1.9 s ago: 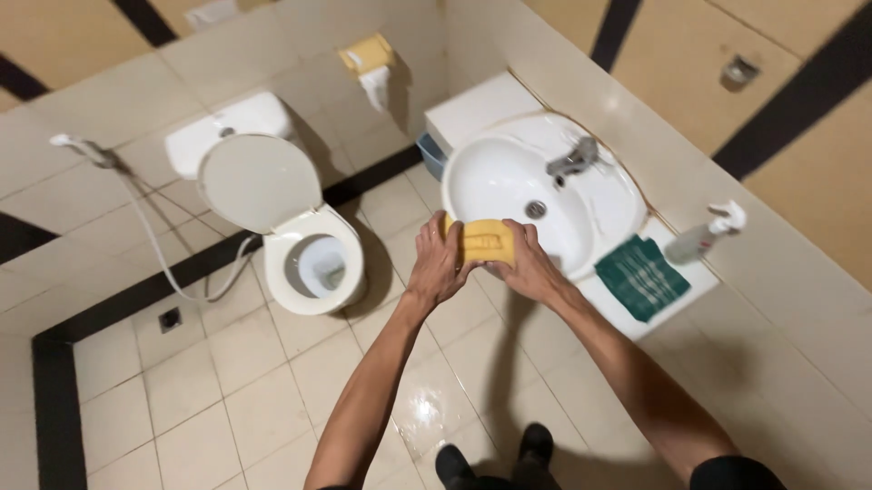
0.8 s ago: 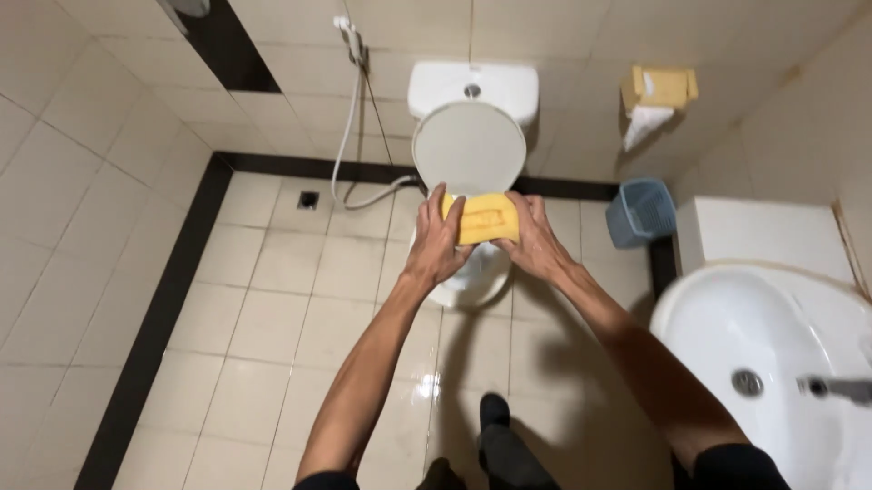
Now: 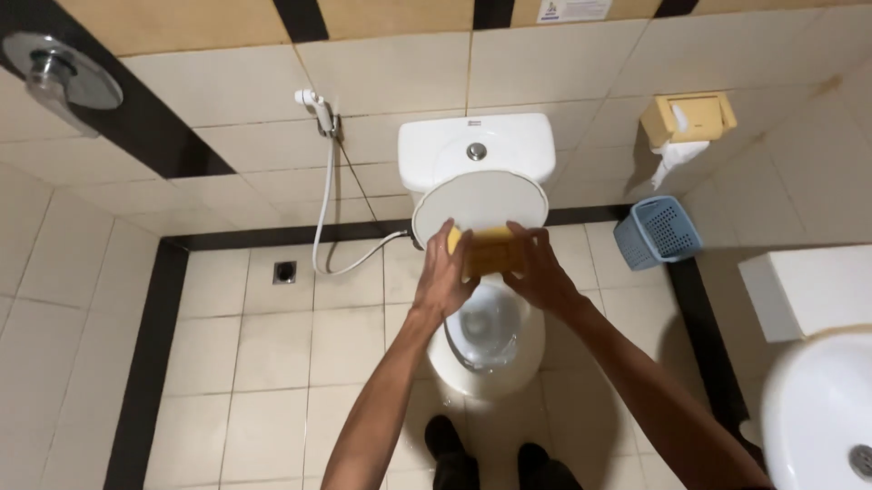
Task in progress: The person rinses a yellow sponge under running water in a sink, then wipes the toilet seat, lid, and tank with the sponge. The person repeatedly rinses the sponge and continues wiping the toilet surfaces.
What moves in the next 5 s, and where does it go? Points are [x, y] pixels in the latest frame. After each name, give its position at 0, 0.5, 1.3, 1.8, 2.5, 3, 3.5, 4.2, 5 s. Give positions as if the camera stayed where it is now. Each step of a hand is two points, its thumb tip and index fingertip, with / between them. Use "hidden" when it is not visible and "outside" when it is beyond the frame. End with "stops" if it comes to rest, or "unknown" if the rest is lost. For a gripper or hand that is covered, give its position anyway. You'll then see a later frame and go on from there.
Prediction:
yellow sponge: [488, 250] [480, 196] [515, 183] [479, 180] [457, 182] [506, 163] [468, 167] [454, 196] [495, 197]
left hand: [473, 282]/[468, 230] [459, 216]/[458, 188] [493, 195]/[504, 176] [455, 193]/[462, 174] [444, 199]/[441, 181] [482, 174]/[493, 154] [443, 180]/[453, 161] [440, 213]/[439, 194] [473, 203]/[486, 186]
right hand: [504, 276]/[509, 224] [495, 212]/[491, 179] [527, 200]/[530, 178] [494, 195]/[492, 172] [487, 188]/[466, 173] [524, 174]/[523, 155] [485, 180]/[484, 155] [481, 199]/[462, 187] [508, 214]/[511, 192]

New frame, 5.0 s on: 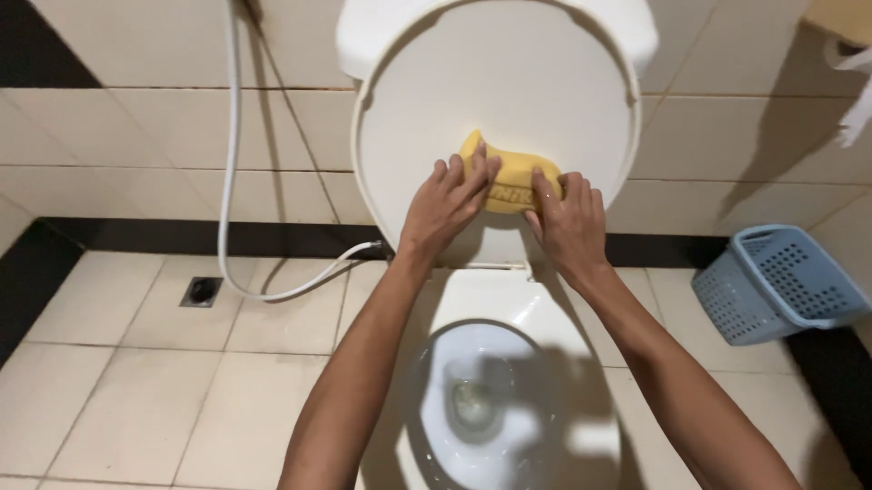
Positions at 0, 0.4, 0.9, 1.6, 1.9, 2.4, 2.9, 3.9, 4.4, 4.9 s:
yellow sponge: [508, 178] [412, 200] [491, 225] [505, 265] [466, 289] [507, 303] [555, 320] [377, 342] [398, 326] [503, 312]
left hand: [468, 186]/[493, 152] [375, 229]/[383, 190] [461, 255]/[464, 221] [468, 278]/[483, 247] [436, 321]/[431, 275] [486, 332]/[479, 288] [512, 336]/[531, 297] [348, 373]/[345, 332] [369, 343]/[367, 314] [470, 315]/[472, 298]
right hand: [528, 216]/[537, 171] [452, 211]/[428, 181] [527, 242]/[502, 211] [528, 297]/[529, 255] [493, 303]/[477, 266] [538, 308]/[519, 280] [585, 341]/[577, 304] [409, 353]/[390, 317] [429, 332]/[406, 302] [533, 329]/[517, 294]

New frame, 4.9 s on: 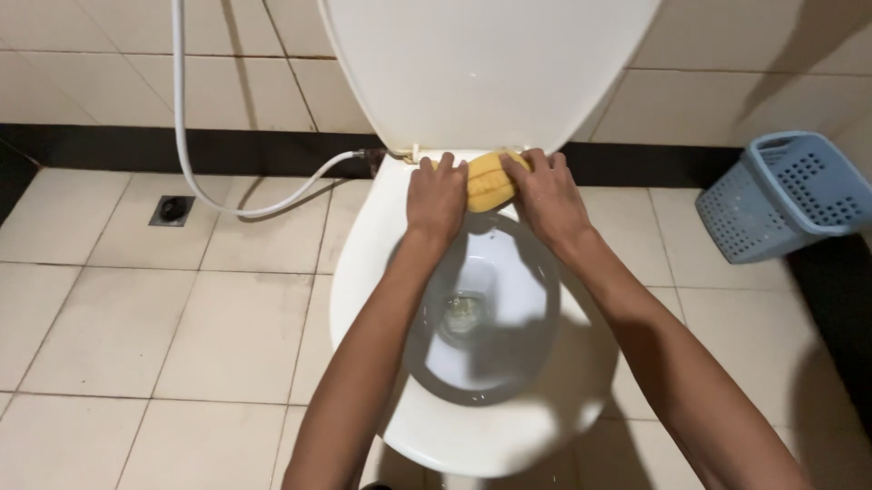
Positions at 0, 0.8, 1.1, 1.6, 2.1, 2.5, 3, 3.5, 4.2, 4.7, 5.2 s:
yellow sponge: [489, 181] [548, 224] [532, 194] [469, 164] [362, 213] [349, 251] [350, 273] [392, 327] [509, 338] [383, 306] [344, 248]
left hand: [454, 187]/[457, 171] [514, 245]/[525, 205] [489, 208]/[508, 169] [428, 181]/[440, 146] [339, 249]/[331, 210] [325, 284]/[318, 244] [332, 308]/[324, 267] [375, 361]/[369, 318] [486, 369]/[480, 325] [343, 323]/[356, 284] [319, 282]/[320, 239]
right hand: [520, 195]/[503, 156] [576, 240]/[569, 204] [564, 211]/[555, 175] [496, 178]/[485, 141] [389, 222]/[371, 186] [379, 260]/[367, 226] [380, 284]/[368, 248] [430, 331]/[409, 303] [552, 354]/[528, 323] [411, 331]/[406, 292] [378, 263]/[366, 222]

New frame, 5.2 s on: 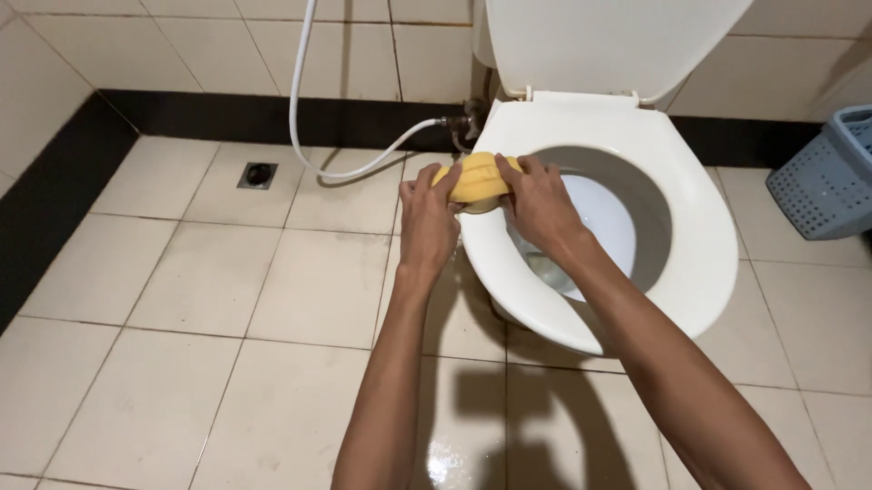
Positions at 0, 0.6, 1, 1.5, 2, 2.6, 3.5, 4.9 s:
yellow sponge: [477, 180] [511, 215] [604, 280] [726, 269] [722, 189] [719, 204] [693, 185] [585, 144]
left hand: [448, 212]/[458, 166] [484, 239]/[493, 201] [575, 322]/[567, 279] [692, 296]/[667, 274] [682, 189]/[675, 180] [680, 227]/[674, 207] [638, 194]/[657, 164] [534, 159]/[555, 130]
right hand: [507, 200]/[500, 157] [543, 240]/[530, 199] [648, 297]/[612, 258] [768, 300]/[749, 250] [756, 211]/[752, 174] [760, 220]/[745, 188] [720, 215]/[725, 174] [614, 164]/[609, 118]

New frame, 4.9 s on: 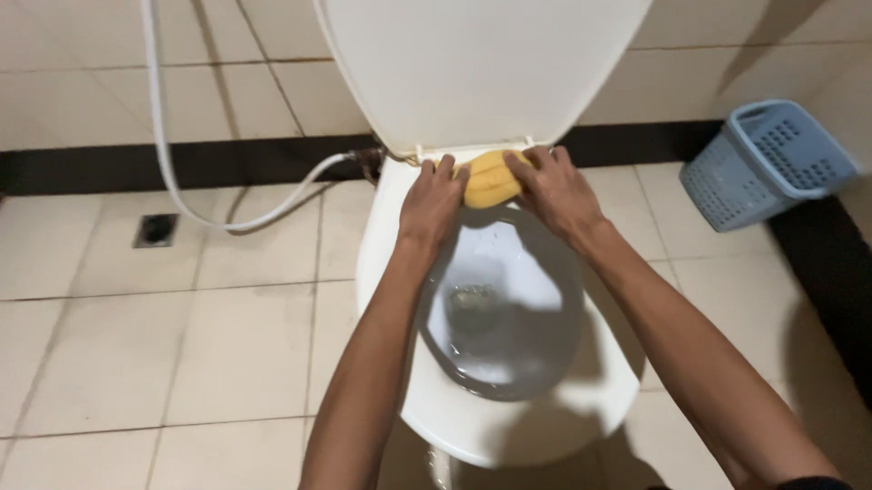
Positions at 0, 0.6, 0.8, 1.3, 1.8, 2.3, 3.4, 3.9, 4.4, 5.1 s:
yellow sponge: [490, 180] [433, 195] [494, 190] [532, 204] [527, 182] outside hidden hidden hidden hidden
left hand: [444, 199]/[461, 166] [401, 218]/[398, 192] [462, 215]/[464, 180] [505, 236]/[501, 199] [499, 220]/[491, 161] outside unknown
right hand: [521, 197]/[508, 154] [462, 205]/[441, 167] [522, 201]/[509, 164] [563, 216]/[548, 180] [561, 201]/[557, 138] outside unknown

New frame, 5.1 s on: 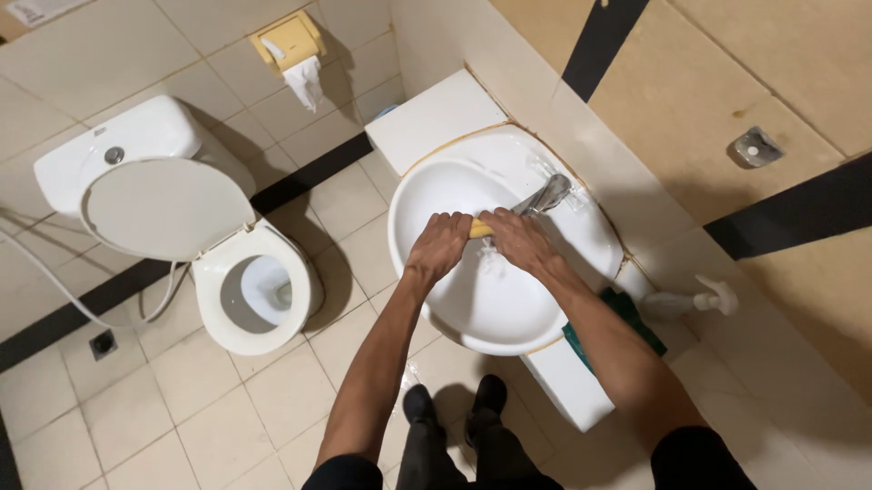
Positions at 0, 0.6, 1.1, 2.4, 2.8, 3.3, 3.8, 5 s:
yellow sponge: [480, 227] [459, 230] [503, 224] [496, 203] [473, 198] [485, 198] [516, 191] [506, 182]
chrome faucet handle: [550, 192] [550, 192] [555, 150] [558, 120] stops
left hand: [456, 235]/[460, 231] [458, 224]/[454, 224] [490, 208]/[500, 211] [490, 210]/[451, 194] [472, 205]/[441, 196] [485, 197]/[462, 190] [502, 193]/[493, 180] [489, 184]/[477, 170]
right hand: [499, 230]/[484, 219] [527, 207]/[527, 176] [542, 177]/[542, 163] [506, 222]/[540, 204] [497, 208]/[499, 196] [514, 200]/[509, 198] [524, 198]/[537, 189] [519, 194]/[541, 177]

